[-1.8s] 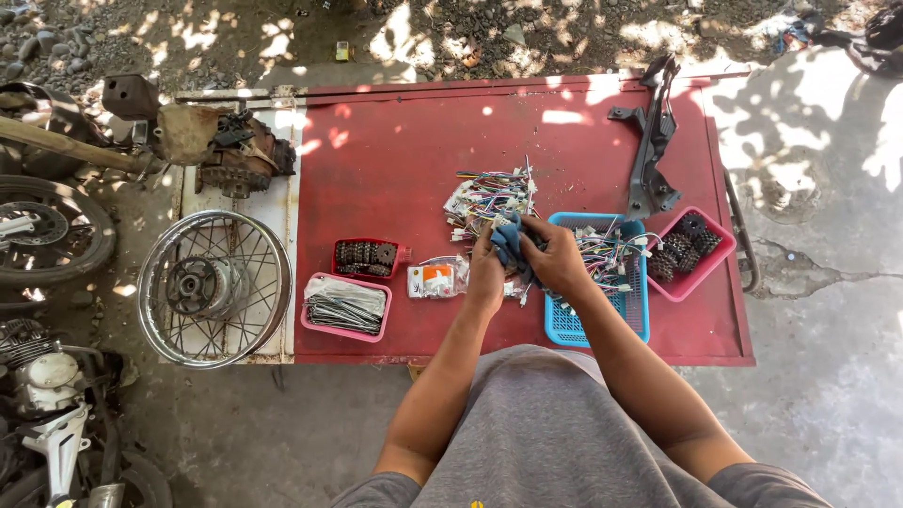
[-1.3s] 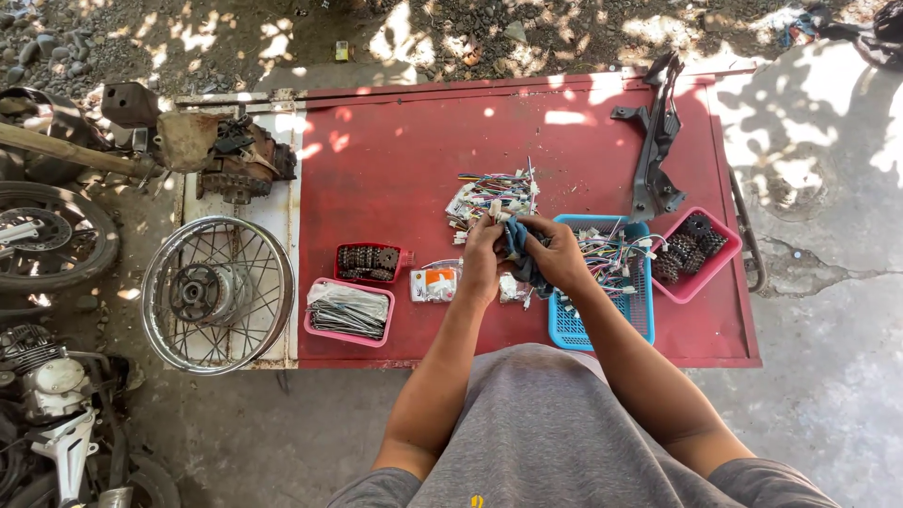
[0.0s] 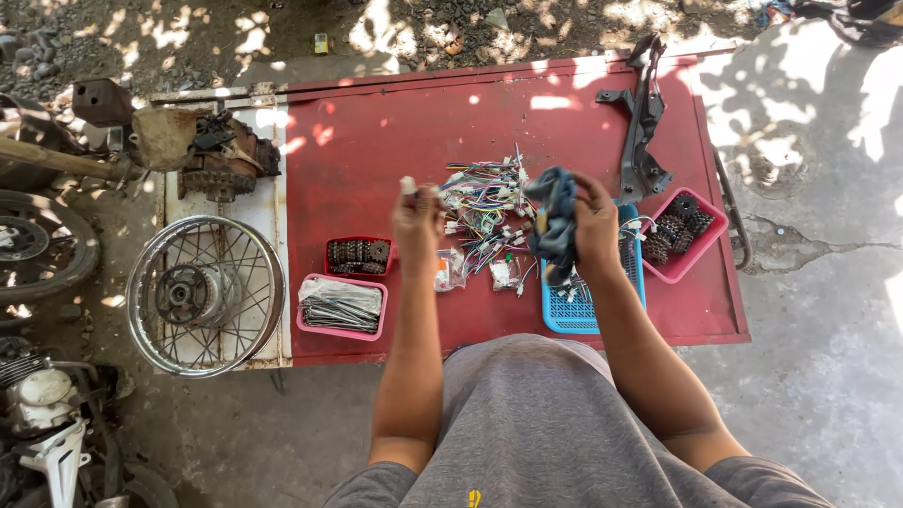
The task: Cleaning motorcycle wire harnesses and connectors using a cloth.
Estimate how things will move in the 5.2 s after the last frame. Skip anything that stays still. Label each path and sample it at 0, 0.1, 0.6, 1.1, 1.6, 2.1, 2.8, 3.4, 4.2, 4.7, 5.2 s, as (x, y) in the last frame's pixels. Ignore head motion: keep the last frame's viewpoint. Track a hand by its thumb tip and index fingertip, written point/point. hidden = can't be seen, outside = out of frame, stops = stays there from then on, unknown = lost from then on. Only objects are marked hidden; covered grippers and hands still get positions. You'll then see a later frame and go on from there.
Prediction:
blue cleaning cloth: (556, 220) (541, 222) (532, 226) (564, 213) (529, 250) (558, 224) (503, 267) (536, 245) (552, 237) (547, 248) (565, 221)
wire harness with white connector: (412, 189) (451, 190) (527, 202) (523, 221) (529, 207) (540, 223) (508, 231) (495, 221) (459, 202) (548, 211) (557, 216)
left hand: (426, 187)/(434, 196) (467, 195)/(472, 199) (516, 216)/(518, 226) (524, 234)/(509, 246) (524, 224)/(524, 234) (542, 231)/(539, 242) (495, 240)/(488, 250) (496, 234)/(494, 252) (468, 214)/(487, 213) (541, 226)/(538, 223) (553, 228)/(546, 235)
right hand: (564, 200)/(558, 184) (561, 200)/(557, 175) (534, 217)/(535, 212) (592, 189)/(582, 194) (530, 213)/(525, 220) (587, 183)/(567, 188) (509, 228)/(501, 232) (575, 212)/(544, 211) (579, 208)/(560, 205) (551, 215)/(543, 218) (586, 191)/(578, 193)

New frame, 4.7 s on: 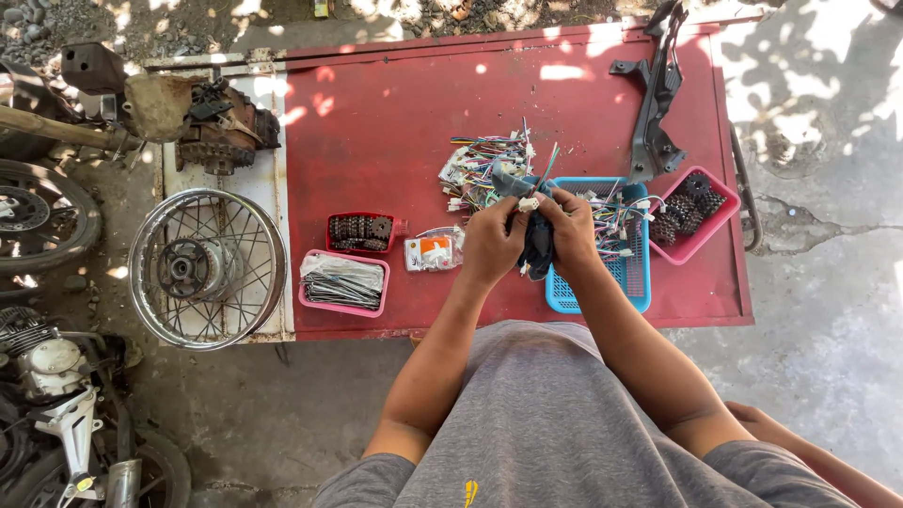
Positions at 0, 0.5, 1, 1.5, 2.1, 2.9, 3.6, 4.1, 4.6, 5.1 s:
blue cleaning cloth: (535, 229) (554, 201) (531, 219) (556, 202) (547, 212) (546, 223) (617, 181) (542, 221) (550, 211) (562, 198)
wire harness with white connector: (536, 190) (545, 196) (534, 187) (546, 206) (553, 196) (551, 192) (548, 208) (545, 208) (521, 189) (542, 215)
left hand: (527, 206)/(525, 203) (539, 208)/(533, 215) (525, 197)/(525, 203) (535, 223)/(536, 211) (543, 209)/(539, 207) (535, 211)/(531, 204) (547, 223)/(541, 229) (537, 219)/(528, 225) (518, 203)/(516, 208) (526, 230)/(533, 216)
right hand: (539, 195)/(532, 198) (576, 170)/(569, 172) (537, 189)/(527, 188) (582, 167)/(564, 172) (565, 178)/(551, 178) (552, 190)/(542, 191) (650, 160)/(623, 154) (553, 190)/(540, 191) (580, 179)/(557, 184) (586, 170)/(569, 171)

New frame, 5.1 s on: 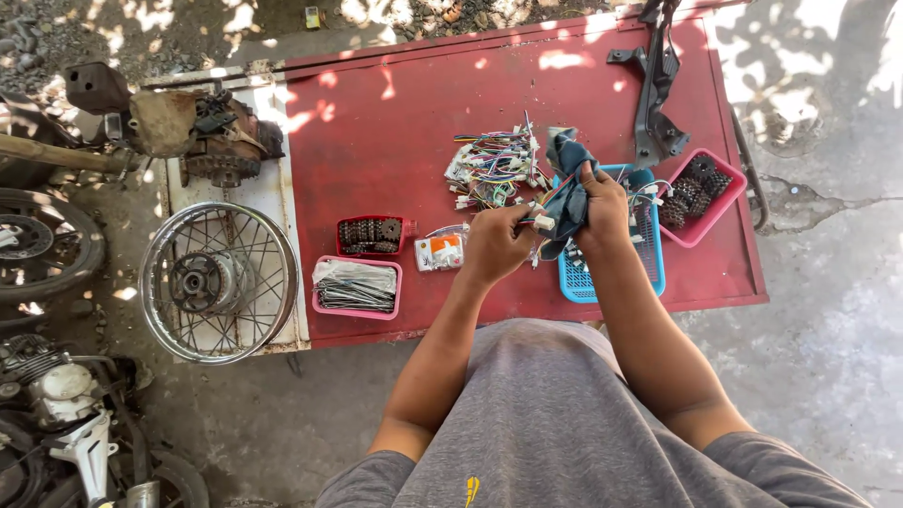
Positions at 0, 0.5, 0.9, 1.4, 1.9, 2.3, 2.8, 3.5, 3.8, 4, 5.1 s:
blue cleaning cloth: (567, 190) (543, 200) (537, 203) (541, 201) (569, 179) (520, 213) (524, 195) (535, 188) (568, 175) (591, 166) (540, 196)
wire harness with white connector: (549, 207) (519, 174) (535, 186) (533, 196) (505, 189) (513, 180) (529, 183) (539, 175) (558, 177) (553, 180) (537, 170)
left hand: (534, 224)/(541, 209) (513, 180)/(517, 191) (522, 198)/(526, 198) (527, 208)/(528, 201) (505, 197)/(514, 208) (500, 185)/(509, 214) (499, 182)/(497, 215) (513, 180)/(513, 209) (536, 185)/(541, 209) (532, 187)/(537, 214) (519, 182)/(526, 209)
right hand: (591, 161)/(574, 163) (575, 172)/(559, 172) (540, 183)/(533, 186) (547, 179)/(535, 180) (593, 144)/(576, 151) (522, 184)/(513, 184) (528, 189)/(527, 189) (539, 185)/(540, 186) (583, 160)/(575, 156) (618, 139)/(601, 130) (555, 169)/(546, 167)

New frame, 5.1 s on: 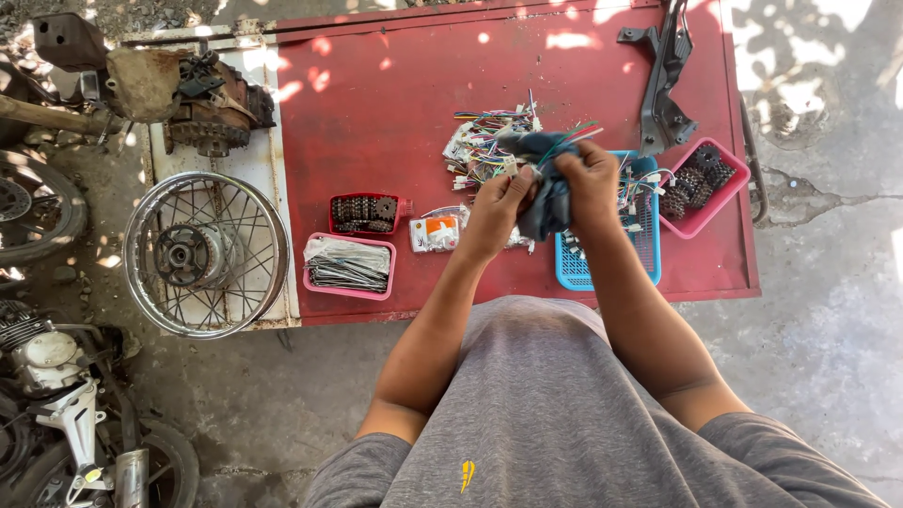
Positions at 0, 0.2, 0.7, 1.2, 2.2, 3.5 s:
blue cleaning cloth: (546, 183) (574, 163) (546, 190) (572, 166) (548, 194) (530, 205)
wire harness with white connector: (545, 157) (557, 161) (539, 153) (558, 167) (503, 155) (528, 192)
left hand: (525, 169)/(531, 196) (535, 173)/(542, 203) (531, 167)/(533, 171) (546, 184)/(549, 182) (505, 160)/(515, 173) (518, 201)/(516, 208)
right hand: (563, 156)/(554, 154) (595, 137)/(583, 130) (567, 154)/(557, 161) (589, 133)/(575, 130) (577, 157)/(551, 163) (543, 189)/(534, 185)

